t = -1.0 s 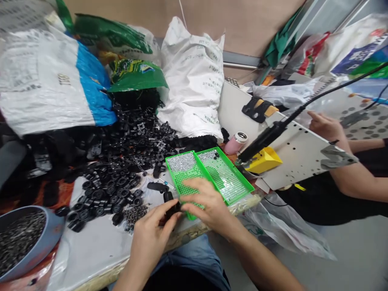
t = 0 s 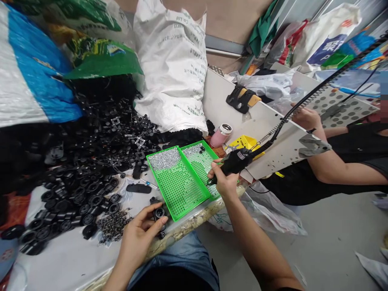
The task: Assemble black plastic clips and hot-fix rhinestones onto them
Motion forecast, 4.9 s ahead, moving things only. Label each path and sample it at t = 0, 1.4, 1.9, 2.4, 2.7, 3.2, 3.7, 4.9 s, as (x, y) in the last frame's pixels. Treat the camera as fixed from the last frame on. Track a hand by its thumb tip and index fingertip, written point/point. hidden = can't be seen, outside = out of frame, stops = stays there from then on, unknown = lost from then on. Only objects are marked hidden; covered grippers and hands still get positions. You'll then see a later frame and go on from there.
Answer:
black corded electric tool: (234, 163) (179, 195) (223, 137) (228, 149) stops
black plastic clip assembly: hidden hidden hidden (117, 175) (101, 203) (98, 227) (122, 218) (102, 235)
right hand: (213, 162)/(216, 162) (160, 193)/(164, 185) (184, 156)/(193, 150) (115, 176)/(118, 177) (107, 207)/(118, 212) (106, 237)/(102, 237) (135, 215)/(130, 215) (123, 215)/(121, 213)

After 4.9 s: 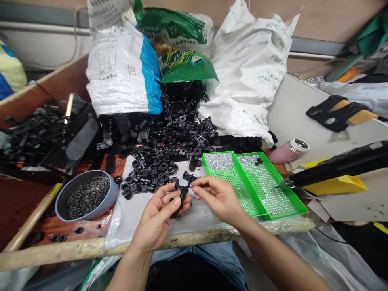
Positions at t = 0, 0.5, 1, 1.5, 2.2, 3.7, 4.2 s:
black plastic clip assembly: (181, 196) (184, 195) (177, 194) (178, 193) (182, 195) (198, 177) (186, 188)
left hand: (181, 198)/(176, 187) (186, 200)/(181, 190) (184, 198)/(176, 190) (178, 194)/(174, 186) (182, 196)/(177, 189) (153, 170)/(154, 167) (183, 187)/(180, 173)
right hand: (195, 189)/(192, 187) (195, 192)/(188, 194) (193, 204)/(190, 203) (194, 195)/(191, 197) (190, 198)/(190, 202) (197, 175)/(194, 176) (187, 181)/(183, 184)

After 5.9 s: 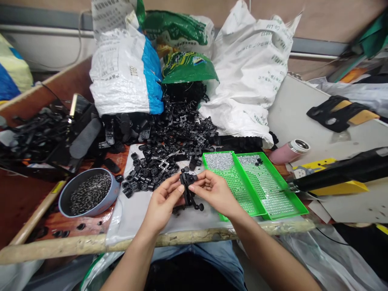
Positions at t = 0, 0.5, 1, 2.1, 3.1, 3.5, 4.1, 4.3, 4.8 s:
black plastic clip assembly: (188, 189) (191, 192) (192, 189) (195, 183) (203, 200) (205, 212) (205, 203) stops
black plastic cover plate: hidden hidden hidden (198, 183) (204, 197) (204, 209) (202, 203) stops
left hand: (186, 185)/(182, 175) (195, 195)/(189, 182) (196, 192)/(188, 178) (194, 184)/(192, 176) (197, 204)/(201, 192) (198, 212)/(210, 194) (202, 213)/(205, 190) stops
right hand: (189, 188)/(195, 183) (196, 179)/(200, 179) (223, 138)/(223, 136) (197, 194)/(197, 185) (215, 192)/(205, 185) (218, 196)/(209, 193) (216, 218)/(217, 215) (217, 216)/(217, 216) (218, 211)/(215, 210)

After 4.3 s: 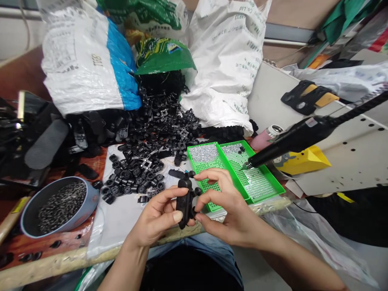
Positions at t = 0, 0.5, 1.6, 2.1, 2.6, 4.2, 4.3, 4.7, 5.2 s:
black corded electric tool: (292, 141) (292, 141) (292, 141) (273, 140) (261, 164) (224, 178) (231, 178) (258, 179) (260, 181)
black plastic clip assembly: (186, 202) (185, 200) (185, 194) (191, 198) (194, 198) (193, 201) (194, 201) (198, 198) (197, 196)
black plastic cover plate: (183, 203) (183, 200) (183, 193) (190, 197) (193, 196) hidden hidden (197, 194) (196, 192)
left hand: (181, 215)/(184, 193) (181, 213)/(184, 190) (181, 197)/(180, 177) (195, 200)/(190, 182) (202, 204)/(194, 184) (202, 205)/(197, 186) (202, 204)/(197, 185) (201, 199)/(195, 184) (202, 197)/(194, 182)
right hand: (200, 214)/(199, 213) (200, 209)/(197, 209) (220, 205)/(219, 214) (239, 148)/(246, 134) (228, 165)/(232, 161) (193, 183)/(199, 184) unknown

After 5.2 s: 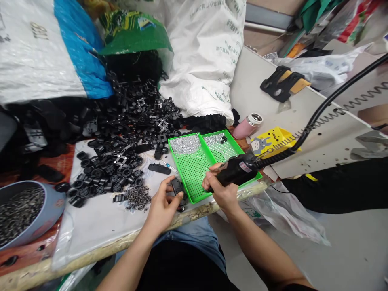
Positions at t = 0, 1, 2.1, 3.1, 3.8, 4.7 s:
black corded electric tool: (234, 172) (216, 178) (232, 166) (206, 164) (222, 152) (193, 172)
black plastic clip assembly: (178, 192) (178, 194) (179, 198) (179, 200) (179, 203) (178, 203)
black plastic cover plate: (177, 188) (177, 190) (178, 194) (179, 195) stops
left hand: (183, 192)/(175, 177) (184, 196)/(179, 181) (186, 200)/(182, 183) (184, 201)/(182, 185) (185, 206)/(181, 185) (187, 204)/(181, 188)
right hand: (207, 171)/(213, 169) (183, 189)/(186, 183) (197, 167)/(203, 161) (182, 165)/(188, 161) (263, 152)/(191, 149) (223, 171)/(173, 171)

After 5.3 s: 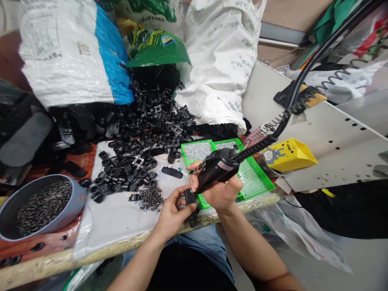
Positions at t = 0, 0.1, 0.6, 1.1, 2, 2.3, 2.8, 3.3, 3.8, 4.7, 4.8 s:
black corded electric tool: (216, 170) (216, 168) (215, 166) (213, 170) (215, 171) (217, 174) (216, 174) (217, 177) (217, 177) (242, 171) (235, 172)
black plastic cover plate: (190, 199) (189, 199) (190, 199) (189, 200) (192, 208) stops
left hand: (200, 206)/(192, 189) (199, 205)/(192, 188) (198, 205)/(191, 188) (198, 205)/(191, 193) (192, 195)/(188, 193) (192, 194)/(187, 193) (192, 193)/(187, 193) (194, 194)/(187, 194) (195, 194)/(187, 191) (193, 195)/(183, 185) (193, 196)/(183, 185)
right hand: (231, 169)/(190, 172) (232, 168)/(189, 171) (236, 163)/(190, 171) (238, 168)/(191, 178) (246, 172)/(186, 178) (250, 177)/(189, 182) (241, 174)/(189, 177) (250, 178)/(189, 183) (251, 182)/(191, 185) (201, 173)/(207, 166) (196, 175)/(201, 169)

